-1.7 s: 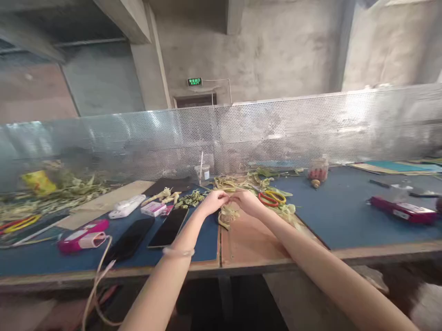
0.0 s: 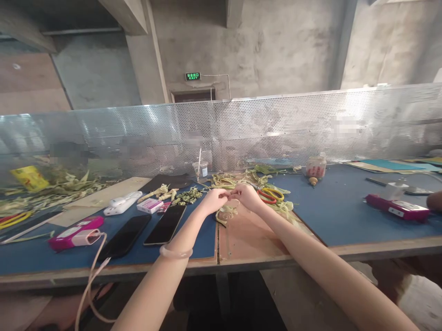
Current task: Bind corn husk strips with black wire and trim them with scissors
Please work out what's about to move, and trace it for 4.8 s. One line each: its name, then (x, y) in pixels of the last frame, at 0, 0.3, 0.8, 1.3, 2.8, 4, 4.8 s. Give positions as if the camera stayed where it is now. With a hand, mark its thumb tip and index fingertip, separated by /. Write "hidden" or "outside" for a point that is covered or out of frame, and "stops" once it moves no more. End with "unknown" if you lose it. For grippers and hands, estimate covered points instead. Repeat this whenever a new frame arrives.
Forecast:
bunch of corn husk strips: (229, 198) (229, 196) (226, 198) (225, 197) (227, 189) stops
left hand: (226, 199)/(232, 199) (231, 196)/(231, 201) (228, 197)/(228, 201) (228, 194)/(231, 196) (225, 191)/(227, 190) (226, 188)/(223, 174) (227, 189)/(221, 171)
right hand: (229, 194)/(233, 196) (228, 195)/(233, 197) (227, 199)/(230, 199) (232, 194)/(229, 196) (233, 188)/(236, 188) (234, 184)/(234, 188) (234, 184)/(234, 188)

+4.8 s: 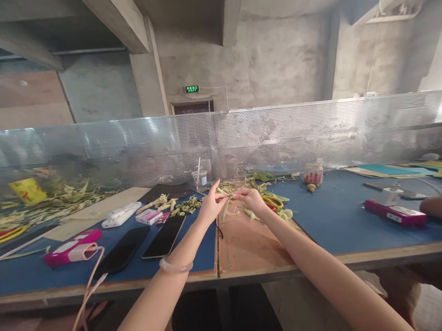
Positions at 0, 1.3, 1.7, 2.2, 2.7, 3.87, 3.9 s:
left hand: (227, 198)/(220, 180) (228, 200)/(225, 181) (221, 194)/(227, 194) (227, 195)/(230, 196) (224, 191)/(228, 196) (227, 198)/(230, 201) (227, 198)/(230, 201)

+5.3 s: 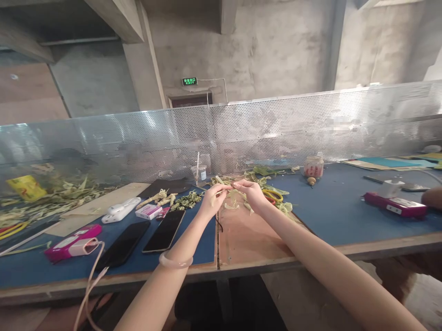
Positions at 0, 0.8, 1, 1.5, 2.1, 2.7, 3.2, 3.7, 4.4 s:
left hand: (226, 193)/(232, 191) (228, 190)/(222, 178) (228, 191)/(222, 178) (229, 191)/(223, 179) (228, 188)/(219, 176) (227, 188)/(220, 179) (226, 190)/(222, 179) (227, 190)/(221, 174) (230, 192)/(229, 187)
right hand: (234, 185)/(234, 187) (233, 187)/(233, 189) (232, 188)/(232, 189) (232, 187)/(231, 188) (234, 186)/(228, 190) (235, 188)/(226, 190) (241, 189)/(241, 167) (232, 188)/(225, 191) (232, 190)/(229, 191)

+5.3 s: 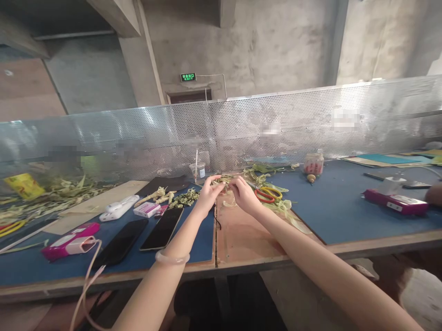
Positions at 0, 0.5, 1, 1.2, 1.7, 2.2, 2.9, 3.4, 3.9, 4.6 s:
bunch of corn husk strips: (224, 184) (222, 186) (220, 187) (218, 183) (173, 222) (196, 220) (195, 193) (199, 203) (197, 199) (183, 193)
short black wire: (218, 222) (218, 222) (218, 222) (218, 222) (209, 216) (201, 212) (194, 205) (198, 214) (199, 212) (189, 204)
black wire bundle: hidden hidden hidden hidden (201, 195) (201, 195) (201, 195) (209, 204) (214, 201) (219, 190)
left hand: (225, 184)/(223, 179) (227, 187)/(229, 191) (224, 189)/(226, 193) (222, 188)/(224, 191) (178, 208)/(177, 211) (204, 206)/(203, 209) (198, 188)/(195, 190) (202, 196)/(200, 196) (199, 195)/(197, 197) (185, 187)/(182, 188)
right hand: (233, 186)/(230, 189) (230, 188)/(227, 192) (229, 190)/(226, 193) (226, 185)/(226, 191) (209, 219)/(220, 218) (207, 214)/(211, 216) (257, 189)/(259, 186) (207, 210)/(205, 199) (212, 202)/(214, 196) (222, 189)/(225, 189)

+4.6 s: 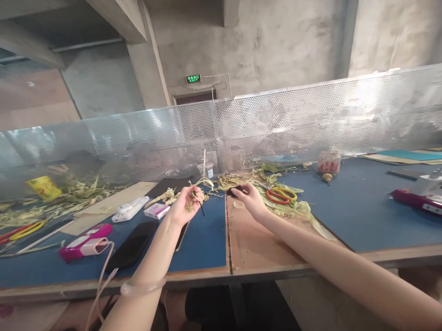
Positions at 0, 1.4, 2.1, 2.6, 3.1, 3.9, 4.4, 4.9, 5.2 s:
bunch of corn husk strips: (194, 194) (183, 214) (183, 214) (184, 213) (185, 213) stops
short black wire: (200, 206) (184, 217) (185, 218) (186, 220) (186, 218) (190, 220) stops
black wire bundle: (234, 191) (203, 216) stops
red and yellow scissors: (280, 195) hidden (253, 204) (231, 243) (227, 232) (224, 226) (226, 220) stops
left hand: (195, 187)/(193, 189) (184, 200)/(181, 201) (187, 201)/(186, 200) (185, 200)/(184, 201) (186, 200)/(186, 202) (191, 201)/(191, 201) stops

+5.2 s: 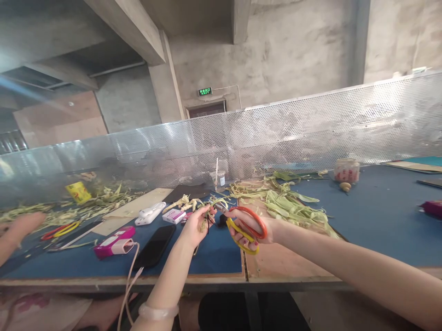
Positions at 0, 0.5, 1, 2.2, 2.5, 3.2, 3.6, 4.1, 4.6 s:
red and yellow scissors: (242, 226) (243, 228) (244, 228) (247, 229) (251, 230) (252, 230) (249, 231) stops
right hand: (227, 212)/(235, 234) (227, 214)/(238, 233) (228, 216)/(238, 235) (232, 221)/(240, 236) (235, 221)/(246, 236) (236, 218)/(248, 237) (233, 220)/(243, 238) (234, 221)/(244, 238) (231, 221)/(240, 237)

